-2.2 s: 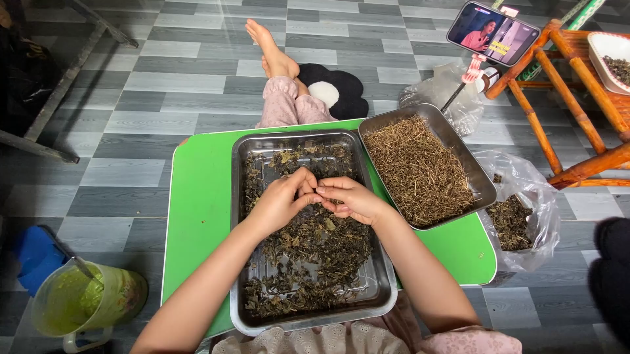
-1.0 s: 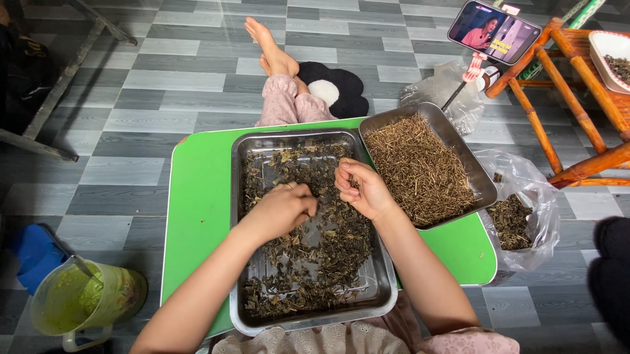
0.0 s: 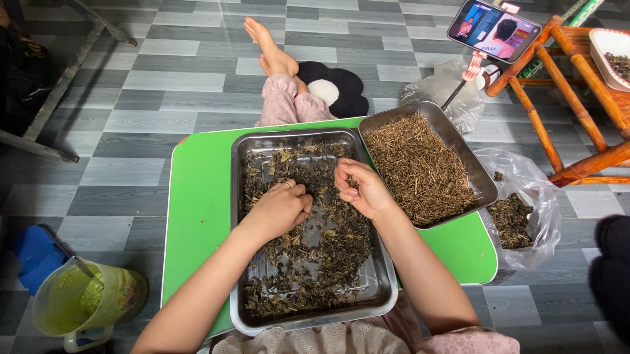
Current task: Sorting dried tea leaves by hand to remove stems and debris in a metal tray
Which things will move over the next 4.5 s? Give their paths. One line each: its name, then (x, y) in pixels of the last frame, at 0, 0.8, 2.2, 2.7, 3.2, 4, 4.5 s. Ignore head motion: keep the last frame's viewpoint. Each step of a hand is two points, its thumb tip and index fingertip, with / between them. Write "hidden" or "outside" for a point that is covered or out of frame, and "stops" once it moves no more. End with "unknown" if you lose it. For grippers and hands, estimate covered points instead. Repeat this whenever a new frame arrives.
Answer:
small bunch of dried tea stems: (352, 182) (337, 196) (339, 200) (349, 187) (355, 180) stops
left hand: (306, 215)/(302, 213) (312, 191)/(312, 191) (314, 201)/(312, 199) (308, 199)/(308, 199) (304, 214)/(306, 212) (306, 209)/(301, 209) (304, 219)/(298, 216)
right hand: (341, 165)/(345, 175) (321, 182)/(324, 195) (323, 194)/(323, 199) (336, 179)/(345, 184) (344, 171)/(354, 175) (343, 168)/(350, 173) (341, 168)/(348, 174)

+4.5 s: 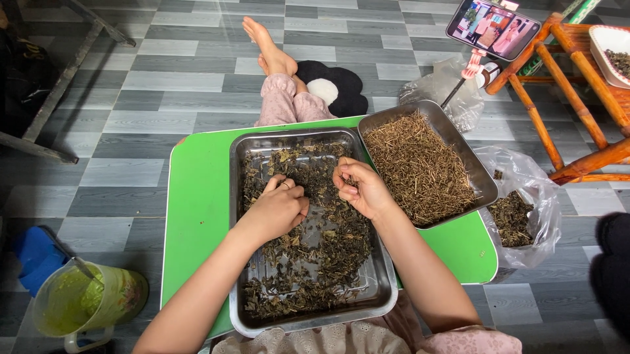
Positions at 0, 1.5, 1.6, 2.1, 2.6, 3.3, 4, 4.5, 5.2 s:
small bunch of dried tea stems: (350, 181) (348, 185) (347, 185) (346, 185) (345, 187) (338, 196) (347, 190) (344, 190) (336, 197)
left hand: (304, 219)/(298, 216) (316, 209)/(321, 205) (315, 213)/(318, 208) (313, 222)/(312, 217) (315, 217)/(309, 213) (313, 190)/(313, 188) (304, 233)/(301, 225) (308, 223)/(304, 221) (322, 199)/(321, 190)
right hand: (341, 167)/(348, 173) (338, 175)/(334, 177) (338, 176)/(334, 177) (335, 174)/(333, 178) (331, 177)/(329, 180) (323, 185)/(320, 192) (336, 179)/(340, 183) (330, 179)/(331, 185) (321, 179)/(317, 195)

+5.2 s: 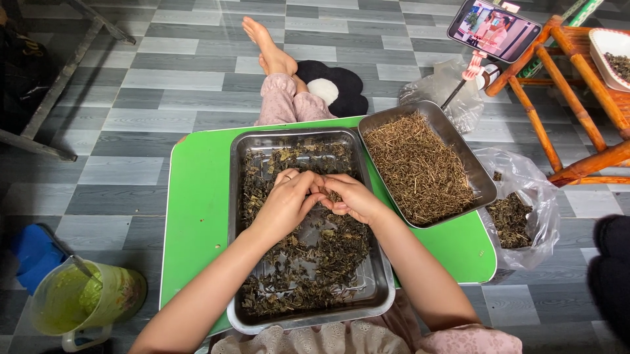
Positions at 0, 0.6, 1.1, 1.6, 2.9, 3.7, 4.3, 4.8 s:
small bunch of dried tea stems: (335, 197) (336, 195) (345, 184) (344, 185) (335, 199) (349, 187) (346, 184) (339, 189)
left hand: (321, 198)/(320, 189) (322, 195)/(317, 185) (309, 210)/(308, 207) (318, 226)/(315, 222) (314, 191)/(315, 184) (303, 204)/(306, 200) (303, 204)/(303, 203) (312, 191)/(308, 192)
right hand: (321, 178)/(317, 194) (322, 178)/(319, 190) (335, 167)/(335, 178) (333, 167)/(333, 179) (319, 187)/(317, 195) (338, 184)/(337, 176) (338, 171)/(333, 179) (326, 175)/(324, 187)

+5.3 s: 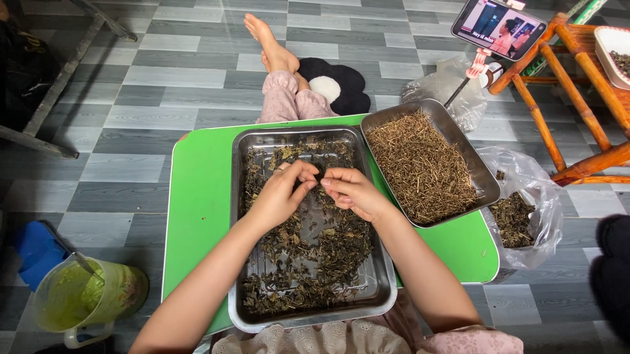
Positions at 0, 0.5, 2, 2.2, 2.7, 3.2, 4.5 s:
small bunch of dried tea stems: (340, 193) (354, 184) (338, 196) (336, 198) (335, 193) (345, 192) (349, 185)
left hand: (314, 186)/(316, 179) (287, 190)/(287, 191) (318, 195)/(315, 197) (319, 194)/(316, 194) (316, 191)/(316, 190) (306, 181)/(310, 181) (290, 193)/(288, 187)
right hand: (324, 182)/(326, 191) (342, 175)/(351, 178) (321, 183)/(321, 190) (319, 187)/(320, 194) (315, 196)/(321, 199) (332, 185)/(330, 185) (337, 171)/(339, 177)

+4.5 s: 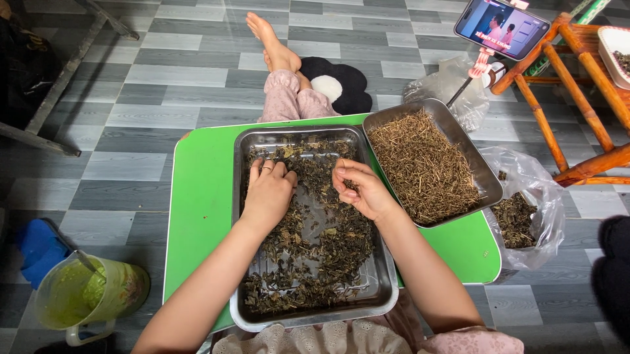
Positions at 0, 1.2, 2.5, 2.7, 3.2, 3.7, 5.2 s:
small bunch of dried tea stems: (350, 185) (349, 184) (349, 188) (348, 188) (338, 199) (335, 203) (341, 199)
left hand: (291, 193)/(289, 186) (297, 188)/(294, 186) (298, 217)/(295, 214) (297, 213)/(291, 211) (314, 189)/(312, 194) (324, 194)/(323, 194) (300, 209)/(292, 208)
right hand: (338, 170)/(340, 177) (334, 169)/(338, 176) (339, 174)/(338, 180) (337, 173)/(338, 180) (323, 179)/(322, 197) (325, 168)/(321, 206) (323, 182)/(332, 198)

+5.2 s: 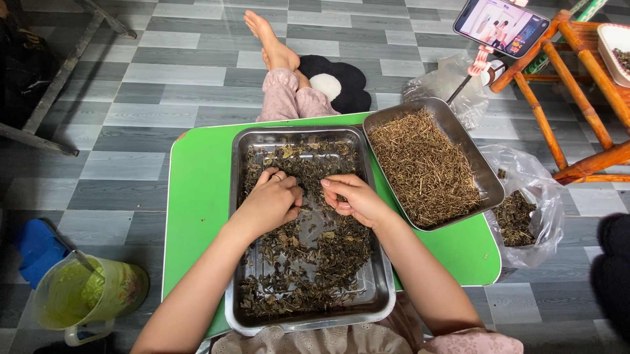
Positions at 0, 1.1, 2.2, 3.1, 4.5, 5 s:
left hand: (300, 207)/(292, 207) (302, 197)/(301, 193) (311, 207)/(307, 208) (319, 203)/(319, 189) (317, 199)/(313, 195) (316, 198)/(315, 190)
right hand: (323, 181)/(332, 197) (321, 184)/(322, 199) (320, 185)/(321, 200) (322, 190)/(319, 198) (322, 183)/(324, 196) (320, 191)/(322, 201)

